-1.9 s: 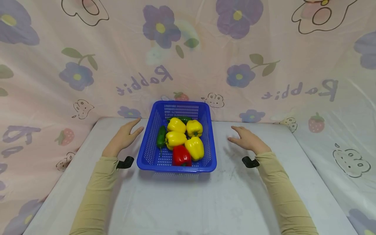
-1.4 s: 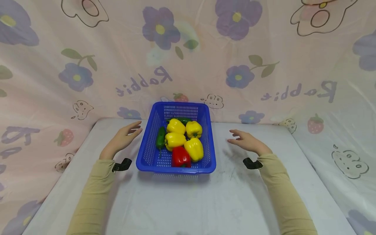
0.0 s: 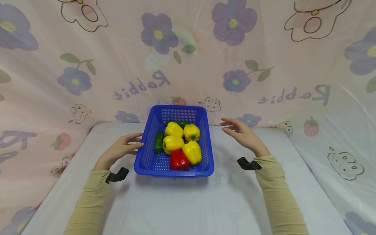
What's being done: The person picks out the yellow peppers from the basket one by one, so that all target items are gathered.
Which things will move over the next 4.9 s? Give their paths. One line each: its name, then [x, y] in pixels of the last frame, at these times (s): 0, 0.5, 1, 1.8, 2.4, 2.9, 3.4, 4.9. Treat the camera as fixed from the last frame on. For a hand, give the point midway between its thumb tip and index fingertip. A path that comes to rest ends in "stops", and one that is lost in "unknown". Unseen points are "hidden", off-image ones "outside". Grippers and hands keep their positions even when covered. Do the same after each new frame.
yellow bell pepper: [192, 152] [192, 152] [192, 152] [192, 152] [192, 153] [192, 153] [190, 155] [192, 161]
right hand: [224, 124] [208, 126] [196, 131] [189, 136] [188, 140] [187, 143] [188, 147] [189, 156]

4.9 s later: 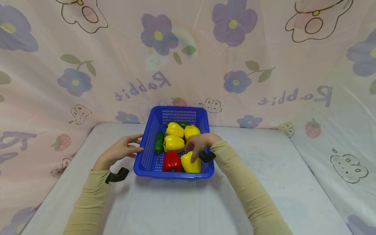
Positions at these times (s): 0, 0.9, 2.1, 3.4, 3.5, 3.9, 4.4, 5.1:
yellow bell pepper: [192, 163] [190, 161] [214, 128] [229, 139] [228, 140] [225, 142] [221, 141] [220, 140]
right hand: [189, 157] [190, 157] [219, 121] [236, 132] [235, 134] [232, 136] [227, 135] [226, 133]

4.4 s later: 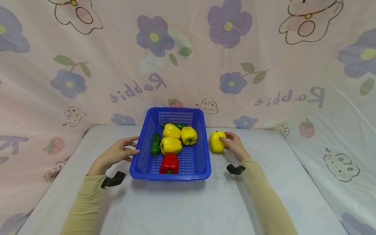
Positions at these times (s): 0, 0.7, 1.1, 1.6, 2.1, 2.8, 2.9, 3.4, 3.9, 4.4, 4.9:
right hand: [224, 135] [223, 134] [224, 133] [229, 127] [226, 116] [204, 113] [198, 115] [180, 123] [172, 132] [169, 140] [168, 141]

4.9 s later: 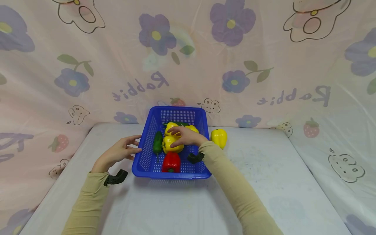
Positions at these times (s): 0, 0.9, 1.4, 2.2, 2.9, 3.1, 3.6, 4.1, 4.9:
yellow bell pepper: [173, 144] [173, 144] [175, 144] [176, 144] [176, 143] [177, 143] [187, 134] [197, 125] [230, 124]
right hand: [170, 140] [171, 143] [173, 141] [174, 140] [176, 139] [177, 139] [187, 130] [202, 120] [236, 118]

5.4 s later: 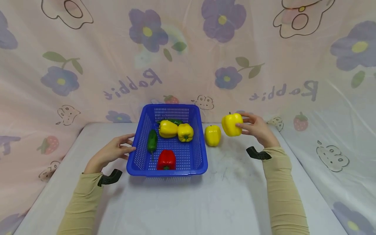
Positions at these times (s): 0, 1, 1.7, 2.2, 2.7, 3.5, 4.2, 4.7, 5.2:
yellow bell pepper: [233, 125] [230, 134] stops
right hand: [239, 119] [237, 128] [236, 131] [236, 132] [236, 131] [240, 125] [227, 112] [212, 110] [196, 115]

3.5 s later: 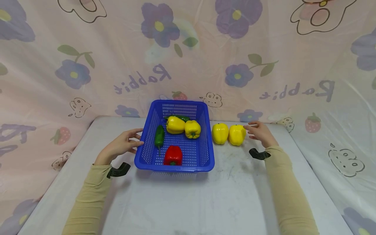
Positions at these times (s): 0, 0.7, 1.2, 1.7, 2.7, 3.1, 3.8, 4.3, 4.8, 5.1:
yellow bell pepper: [193, 129] [193, 129] [193, 129] [193, 129] [193, 129] [191, 130] [188, 133] [186, 135] stops
right hand: [249, 124] [236, 110] [221, 108] [205, 112] [190, 118] [190, 119] [191, 129] [189, 132] stops

